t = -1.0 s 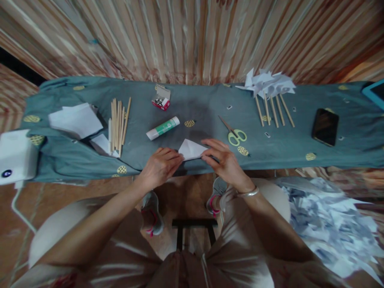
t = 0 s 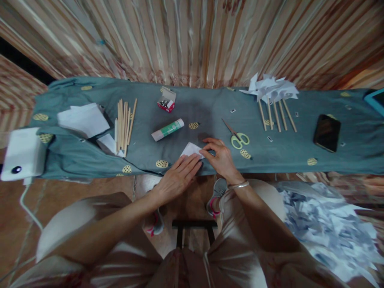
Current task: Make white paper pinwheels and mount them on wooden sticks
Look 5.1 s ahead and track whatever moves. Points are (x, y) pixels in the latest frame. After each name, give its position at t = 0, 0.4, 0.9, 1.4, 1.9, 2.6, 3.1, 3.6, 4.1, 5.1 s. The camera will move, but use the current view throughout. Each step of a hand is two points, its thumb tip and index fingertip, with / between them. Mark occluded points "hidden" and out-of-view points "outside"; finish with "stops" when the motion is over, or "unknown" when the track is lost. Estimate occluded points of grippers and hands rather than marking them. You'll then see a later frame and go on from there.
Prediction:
left hand: (191, 176)/(201, 164) (188, 175)/(199, 163) (188, 174)/(198, 160) (185, 174)/(195, 157) (187, 175)/(194, 157) (187, 175)/(192, 158) (186, 176)/(192, 158) (182, 175)/(193, 161) (173, 177)/(183, 163) (167, 177)/(177, 167)
right hand: (201, 150)/(202, 153) (201, 149)/(202, 153) (200, 147)/(202, 152) (200, 147)/(202, 152) (200, 148)/(201, 150) (194, 156)/(201, 144) (203, 156)/(203, 145) (215, 154)/(212, 145) (216, 153)/(213, 145) (212, 151)/(207, 145)

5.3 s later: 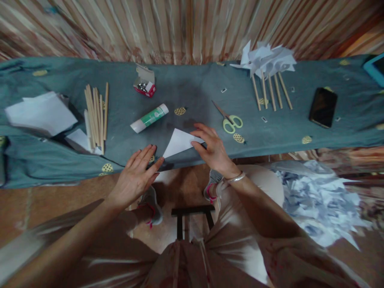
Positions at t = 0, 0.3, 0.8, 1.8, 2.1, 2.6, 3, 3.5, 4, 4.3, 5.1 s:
white paper square: (180, 142) (181, 147) (171, 133) (175, 133) (179, 131) (179, 129) (170, 119) (166, 114) (153, 101) (146, 95) (152, 101)
green-handled scissors: (228, 119) (228, 119) (228, 119) (228, 119) (228, 119) (228, 119) (224, 116) (225, 119) (209, 121) (194, 138) (188, 141)
left hand: (156, 171)/(165, 160) (156, 163)/(151, 137) (163, 130)/(165, 150) (174, 135)/(170, 135) (175, 136)/(170, 138) (176, 136)/(166, 147) (165, 127)/(162, 134) (163, 124)/(162, 128) (149, 110)/(148, 115) (141, 102)/(141, 109) (148, 111)/(148, 114)
right hand: (192, 142)/(189, 136) (196, 139)/(189, 139) (189, 132)/(184, 130) (185, 125)/(183, 127) (189, 122)/(189, 128) (193, 118)/(191, 120) (214, 110)/(210, 114) (229, 124)/(229, 119) (209, 127)/(208, 122) (195, 140)/(187, 137) (185, 152)/(180, 143)

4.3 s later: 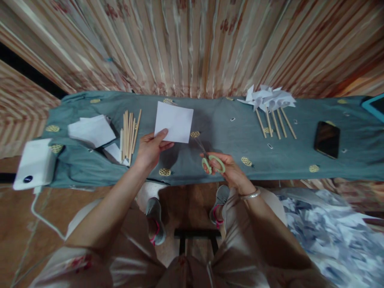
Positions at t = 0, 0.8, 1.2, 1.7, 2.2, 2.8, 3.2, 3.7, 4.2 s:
white paper square: (174, 122) (178, 127) (179, 128) (179, 129) (180, 131) (181, 132) stops
green-handled scissors: (208, 158) (201, 160) stops
left hand: (171, 128)/(168, 132) (174, 134)/(173, 136) (174, 135)/(173, 137) (174, 136)/(173, 138) (175, 138)/(175, 140) (177, 138)/(176, 141) stops
right hand: (210, 160)/(202, 157) (201, 170)/(195, 161) stops

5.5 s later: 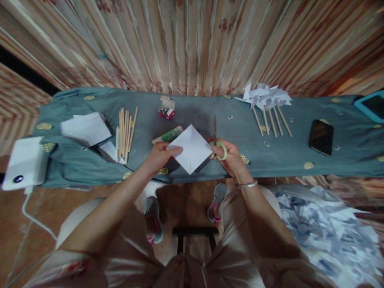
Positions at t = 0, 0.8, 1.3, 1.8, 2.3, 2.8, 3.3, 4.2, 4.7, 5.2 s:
white paper square: (190, 149) (190, 137) (177, 134) (169, 127) (171, 129) (172, 130) (172, 130) (175, 132) stops
green-handled scissors: (215, 143) (210, 144) (202, 147) (197, 162) stops
left hand: (184, 150)/(182, 150) (196, 154)/(194, 149) (179, 138)/(178, 136) (172, 132)/(176, 129) (175, 133)/(177, 130) (175, 135)/(178, 130) (174, 135)/(177, 130) (178, 137)/(179, 132) (180, 139)/(181, 135) (182, 143)/(178, 140)
right hand: (210, 148)/(208, 142) (200, 148)/(205, 143) (197, 150)/(196, 150) (196, 170)/(191, 167) (194, 171)/(191, 168) stops

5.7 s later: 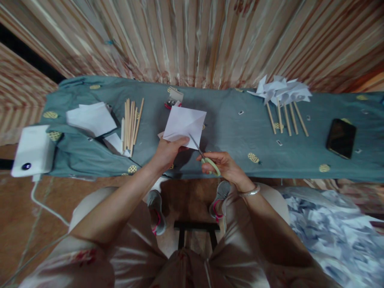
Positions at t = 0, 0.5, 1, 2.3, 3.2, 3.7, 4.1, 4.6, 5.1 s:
white paper square: (185, 127) (187, 129) (188, 129) (183, 125) (197, 135) (200, 141) (204, 135) (192, 130) (181, 118)
green-handled scissors: (203, 156) (204, 156) (204, 156) (203, 157) (229, 137) (227, 137) (229, 136) (218, 138) (203, 153)
left hand: (191, 139)/(186, 134) (192, 141)/(188, 134) (194, 141)/(188, 136) (189, 136)/(185, 131) (192, 141)/(192, 144) unknown
right hand: (200, 168)/(197, 162) (201, 168)/(198, 162) (200, 168)/(198, 162) (201, 171)/(198, 163) (224, 139)/(219, 137) (216, 141)/(218, 137) (217, 140)/(222, 137) (209, 138)/(210, 139) (201, 163)/(195, 159)

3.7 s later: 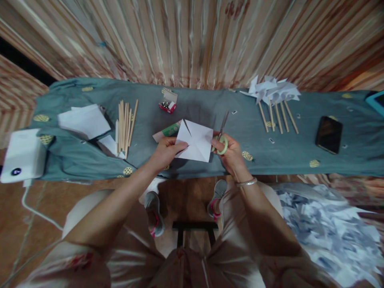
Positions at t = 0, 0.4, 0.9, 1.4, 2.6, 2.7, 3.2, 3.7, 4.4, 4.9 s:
white paper square: (194, 141) (199, 135) (186, 130) (175, 119) (175, 121) (175, 120) (174, 120) (177, 123) (179, 125) (179, 125)
green-handled scissors: (221, 136) (223, 135) (212, 137) (197, 153) stops
right hand: (210, 141)/(213, 136) (211, 139)/(216, 136) (203, 138)/(204, 139) (195, 162)/(190, 159) (191, 165)/(189, 161) stops

